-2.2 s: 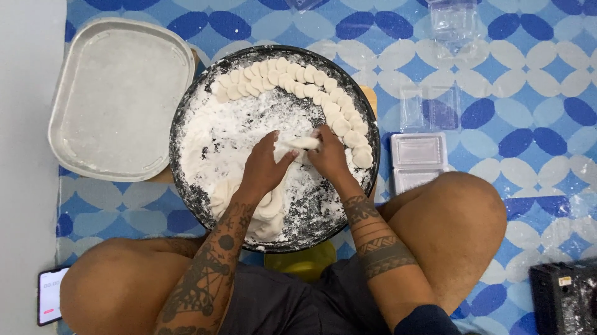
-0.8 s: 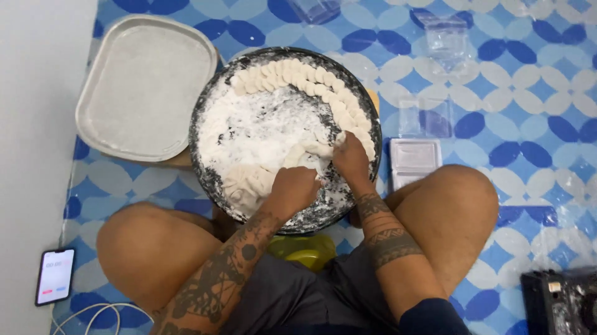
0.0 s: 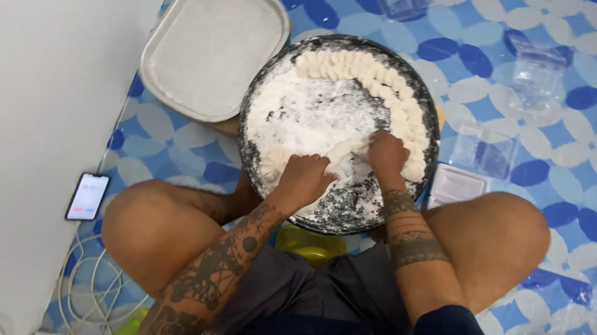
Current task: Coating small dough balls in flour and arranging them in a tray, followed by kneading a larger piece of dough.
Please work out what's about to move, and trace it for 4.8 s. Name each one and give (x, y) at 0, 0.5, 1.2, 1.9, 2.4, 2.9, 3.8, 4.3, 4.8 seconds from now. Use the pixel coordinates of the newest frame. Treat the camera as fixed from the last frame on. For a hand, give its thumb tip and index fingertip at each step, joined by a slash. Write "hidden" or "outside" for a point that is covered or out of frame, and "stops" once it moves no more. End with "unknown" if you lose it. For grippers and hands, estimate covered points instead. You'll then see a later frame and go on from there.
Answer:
large lump of dough: (274, 167) (274, 167) (274, 167) (274, 167) (274, 167) (274, 167) (274, 167) (274, 167) (291, 180)
rope of dough: (345, 149) (365, 137) (370, 148) (390, 148) (370, 153) (339, 156) (337, 152) (347, 158) (359, 156)
left hand: (333, 178)/(326, 166) (343, 162)/(355, 136) (365, 118)/(369, 102) (392, 124)/(392, 119) (365, 143)/(363, 117) (300, 153)/(286, 145) (288, 136)/(269, 144) (285, 135)/(269, 149) (290, 141)/(272, 147)
right hand: (375, 143)/(370, 141) (375, 142)/(378, 133) (375, 128)/(377, 124) (404, 115)/(406, 109) (389, 143)/(387, 139) (346, 177)/(340, 172) (339, 134)/(342, 149) (329, 173)/(336, 179) (318, 202)/(320, 205)

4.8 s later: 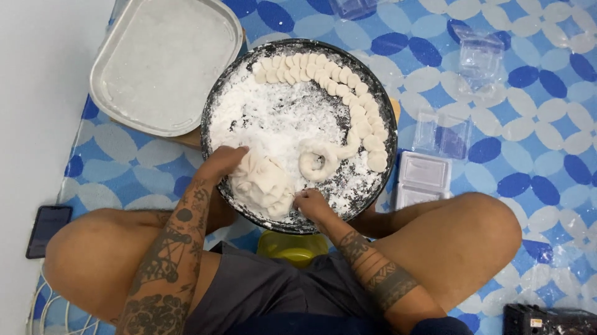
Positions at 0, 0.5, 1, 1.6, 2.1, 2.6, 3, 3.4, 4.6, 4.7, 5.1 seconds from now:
large lump of dough: (261, 184) (259, 184) (262, 147) (298, 87) (297, 85) (264, 124) (261, 141) (254, 153) (250, 149) stops
left hand: (255, 146)/(239, 155) (257, 150)/(259, 163) (242, 108)/(253, 124) (289, 54)/(280, 59) (278, 58)/(274, 62) (250, 93)/(246, 101) (246, 110)/(241, 112) (239, 111)/(222, 113) (325, 168)/(324, 168) (323, 170)/(322, 171) (327, 174)/(320, 173)
right hand: (292, 203)/(294, 205) (290, 201)/(290, 194) (302, 157)/(300, 156) (330, 111)/(327, 113) (334, 105)/(331, 107) (284, 153)/(287, 149) (277, 171)/(276, 169) (276, 194)/(280, 199) (322, 161)/(321, 164) (323, 165)/(319, 169) (328, 168)/(324, 178)

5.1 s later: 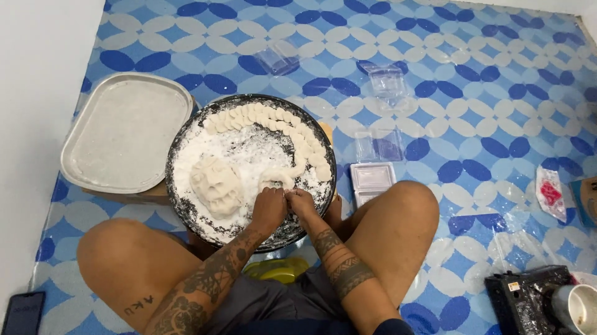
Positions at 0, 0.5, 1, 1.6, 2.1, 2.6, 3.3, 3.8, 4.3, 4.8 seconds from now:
large lump of dough: (215, 185) (215, 185) (213, 189) (210, 193) (211, 184) (211, 177) (225, 138) (233, 133) (229, 149) (208, 185)
rope of dough: (278, 178) (278, 173) (273, 174) (265, 184) stops
left hand: (286, 194)/(281, 195) (279, 190)/(266, 162) (265, 187)/(258, 167) (196, 170)/(180, 181) (177, 179)/(191, 185) (181, 165)/(199, 166) (196, 120)/(210, 126) (214, 118)/(222, 122) (207, 125)/(216, 130) (184, 164)/(191, 179)
right hand: (286, 189)/(285, 198) (288, 179)/(284, 182) (283, 175)/(280, 174) (251, 183)/(246, 188) (230, 183)/(230, 182) (238, 176)/(234, 173) (250, 143)/(246, 135) (249, 135)/(243, 121) (255, 156)/(251, 145) (247, 156)/(240, 162)

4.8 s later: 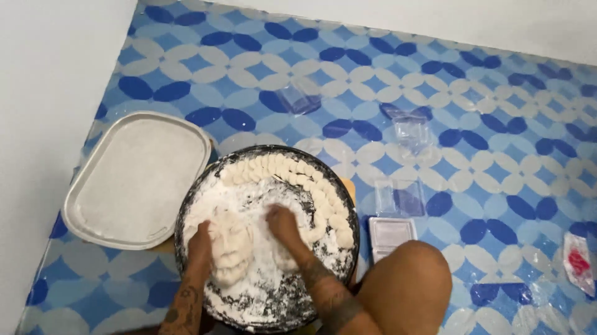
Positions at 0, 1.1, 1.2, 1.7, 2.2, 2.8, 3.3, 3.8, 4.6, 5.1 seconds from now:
rope of dough: (291, 253) (291, 253) (291, 253) (291, 253) (291, 253) (295, 252) (292, 237) (294, 227) (296, 252) (290, 248)
left hand: (205, 221)/(210, 232) (210, 217)/(208, 217) (215, 217)/(212, 217) (224, 225)/(220, 228) (232, 223)/(219, 224) (276, 231)/(269, 217) (278, 240)/(278, 216) (289, 228)/(273, 216) (300, 228)/(291, 225) (292, 238)/(281, 240)
right hand: (271, 213)/(264, 219) (222, 219)/(220, 222) (221, 220)/(219, 222) (273, 229)/(274, 222) (261, 269)/(261, 251) (303, 257)/(308, 233) (302, 253)/(300, 244) (301, 240)/(307, 229) (299, 239)/(309, 232) (277, 252)/(289, 237)

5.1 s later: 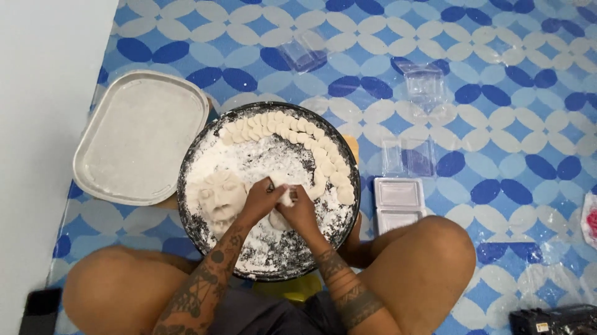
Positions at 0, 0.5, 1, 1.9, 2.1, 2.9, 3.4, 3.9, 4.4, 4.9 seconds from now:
rope of dough: (286, 200) (296, 209) (264, 204) (259, 206) (262, 212) (284, 182) stops
small dough piece: hidden hidden hidden hidden hidden (296, 189) (296, 177) (286, 155) (284, 146) (275, 151)
left hand: (289, 190)/(279, 193) (284, 202)/(280, 192) (241, 185)/(232, 173) (225, 192)/(210, 181) (227, 181)/(208, 170) (297, 196)/(291, 190) (293, 185)/(291, 176) (287, 156)/(283, 151) (282, 147)/(283, 144) (278, 153)/(280, 149)
right hand: (274, 204)/(286, 191) (294, 214)/(311, 205) (287, 197)/(286, 197) (256, 226)/(256, 214) (271, 216)/(271, 208) (297, 189)/(295, 186) (300, 180)/(302, 182) (293, 152)/(290, 159) (295, 142)/(291, 143) (285, 151)/(280, 149)

